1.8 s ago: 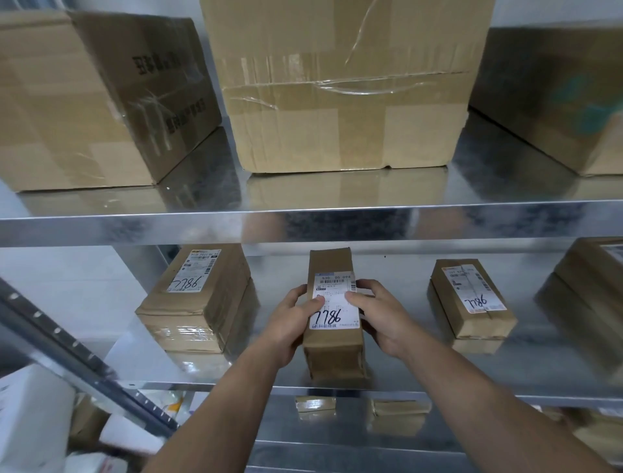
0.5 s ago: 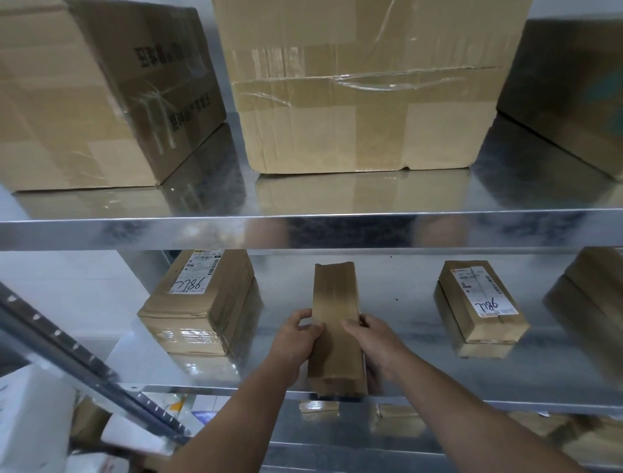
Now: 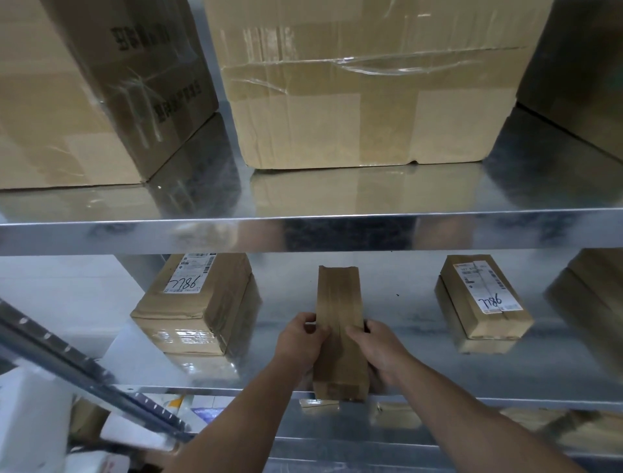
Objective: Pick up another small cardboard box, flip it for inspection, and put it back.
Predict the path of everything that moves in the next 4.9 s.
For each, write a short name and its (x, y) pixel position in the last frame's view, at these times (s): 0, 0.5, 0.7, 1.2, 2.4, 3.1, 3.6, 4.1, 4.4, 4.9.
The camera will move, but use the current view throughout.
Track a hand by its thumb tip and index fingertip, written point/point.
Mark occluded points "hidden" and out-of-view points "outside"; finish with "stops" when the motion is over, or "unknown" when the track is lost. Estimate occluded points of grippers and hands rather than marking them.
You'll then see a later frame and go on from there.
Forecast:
long narrow cardboard box with white label: (340, 330) (340, 331) (341, 331) (339, 324) (342, 307) (340, 303) stops
left hand: (326, 322)/(320, 316) (323, 323)/(318, 315) (323, 324)/(319, 316) (316, 328)/(312, 311) (312, 312)/(339, 321) (315, 297)/(343, 307) (316, 295)/(331, 303) (394, 273)/(399, 278) (454, 288)/(443, 290) (497, 300)/(495, 309)
right hand: (344, 323)/(345, 329) (349, 326)/(345, 330) (348, 325)/(345, 330) (357, 309)/(348, 314) (365, 315)/(352, 316) (362, 299)/(348, 300) (367, 294)/(355, 302) (424, 279)/(413, 281) (509, 277)/(491, 280) (527, 293)/(505, 307)

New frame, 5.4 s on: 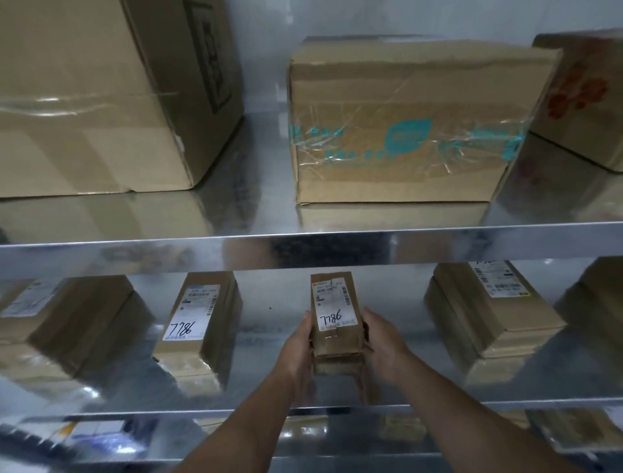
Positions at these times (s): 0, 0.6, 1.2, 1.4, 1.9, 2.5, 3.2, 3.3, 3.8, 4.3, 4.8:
left hand: (311, 317)/(335, 332) (310, 320)/(337, 336) (315, 325)/(339, 339) (314, 316)/(337, 328) (297, 308)/(321, 316) (290, 301)/(317, 318) (300, 301)/(325, 316) (301, 300)/(324, 314) (303, 306)/(321, 308) (308, 309)/(316, 313) (309, 323)/(321, 304)
right hand: (360, 307)/(341, 318) (358, 319)/(342, 333) (371, 316)/(349, 329) (377, 309)/(353, 324) (381, 299)/(359, 316) (383, 295)/(358, 310) (367, 301)/(354, 315) (366, 302)/(353, 315) (373, 299)/(364, 304) (365, 302)/(366, 309) (368, 321)/(351, 308)

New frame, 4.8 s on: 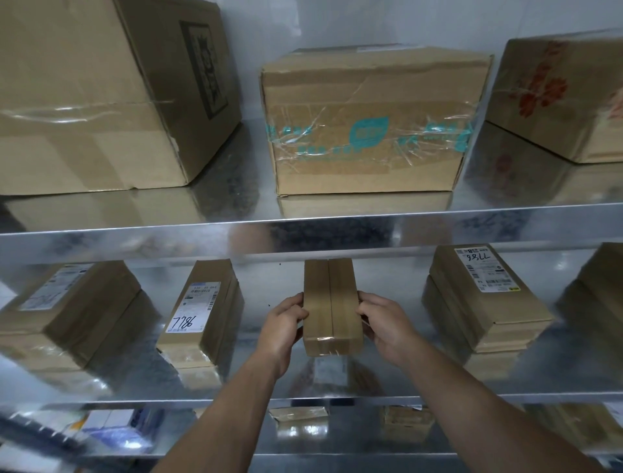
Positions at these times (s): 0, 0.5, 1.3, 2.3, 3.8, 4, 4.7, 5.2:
left hand: (302, 316)/(314, 298) (300, 308)/(314, 301) (299, 307)/(304, 291) (314, 308)/(319, 294) (306, 296)/(316, 291) (306, 300)/(315, 291) (306, 301)/(313, 290) (302, 293)/(313, 293)
right hand: (358, 313)/(342, 301) (353, 318)/(340, 304) (355, 318)/(345, 295) (352, 302)/(339, 297) (353, 297)/(342, 300) (351, 300)/(341, 299) (350, 303)/(343, 301) (353, 292)/(343, 299)

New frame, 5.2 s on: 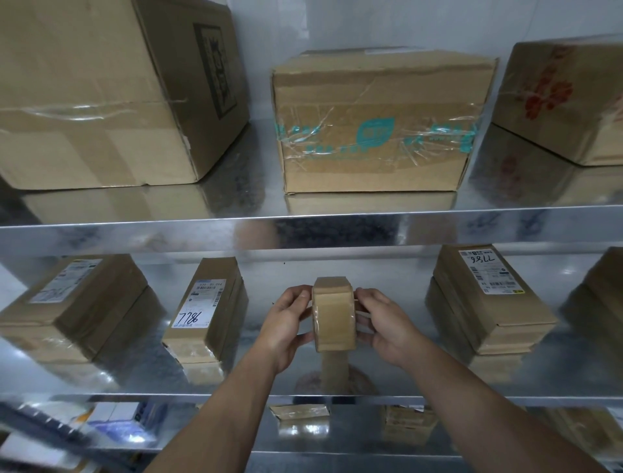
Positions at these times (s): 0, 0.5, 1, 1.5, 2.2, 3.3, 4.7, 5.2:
small taped cardboard box with white label: (334, 313) (336, 314) (334, 316) (331, 308) (333, 299) (340, 323) (339, 324) (336, 318)
left hand: (307, 291)/(317, 291) (315, 295)/(318, 289) (314, 313)/(320, 298) (316, 299)/(321, 283) (301, 301)/(309, 293) (323, 326)/(324, 322) (322, 330)/(323, 331) (315, 317)/(314, 306)
right hand: (357, 292)/(347, 298) (347, 290)/(346, 300) (347, 312)/(346, 310) (347, 307)/(344, 295) (363, 299)/(354, 280) (354, 328)/(350, 323) (351, 332)/(353, 335) (358, 297)/(355, 306)

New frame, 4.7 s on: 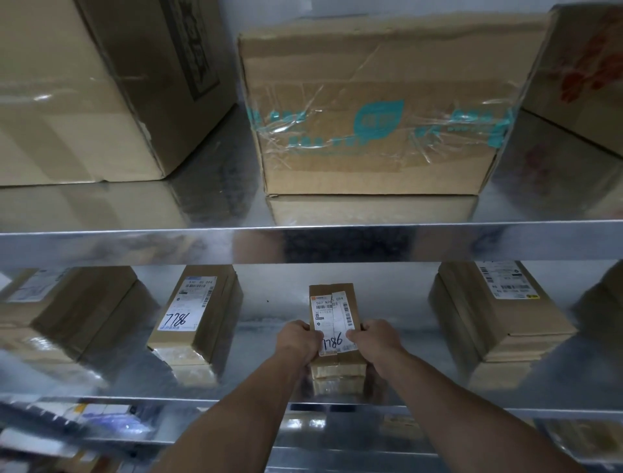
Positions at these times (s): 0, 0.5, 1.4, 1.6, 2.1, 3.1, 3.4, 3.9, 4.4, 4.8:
small taped cardboard box with white label: (336, 327) (333, 322) (329, 319) (326, 321) (325, 320) (325, 318) (333, 328) (336, 338) stops
left hand: (318, 333)/(319, 335) (310, 322)/(309, 308) (312, 289)/(310, 305) (309, 293)/(307, 306) (308, 293)/(306, 306) (296, 283)/(309, 298) (309, 316)/(308, 323) (322, 342)/(313, 328) (321, 342)/(312, 325) (318, 330)/(314, 320)
right hand: (350, 335)/(351, 338) (357, 300)/(354, 310) (334, 286)/(342, 305) (332, 287)/(340, 304) (332, 287)/(340, 304) (351, 277)/(349, 303) (347, 321)/(353, 327) (341, 340)/(355, 327) (344, 339)/(355, 326) (342, 334)/(352, 324)

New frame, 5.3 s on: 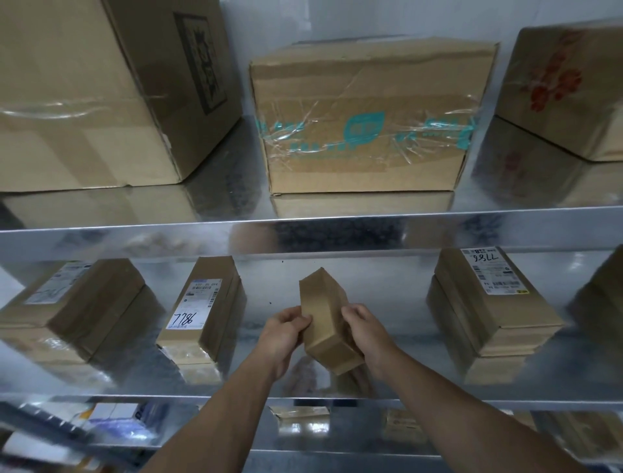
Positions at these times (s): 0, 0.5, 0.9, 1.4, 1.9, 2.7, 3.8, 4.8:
left hand: (308, 319)/(309, 315) (318, 316)/(312, 300) (324, 322)/(314, 306) (321, 323)/(314, 305) (322, 321)/(314, 303) (321, 323)/(314, 305) (299, 270)/(314, 284) (320, 291)/(312, 297)
right hand: (341, 307)/(335, 311) (325, 316)/(323, 316) (325, 318)/(328, 319) (327, 320)/(325, 325) (333, 322)/(328, 327) (328, 325)/(324, 325) (341, 268)/(334, 288) (323, 289)/(336, 300)

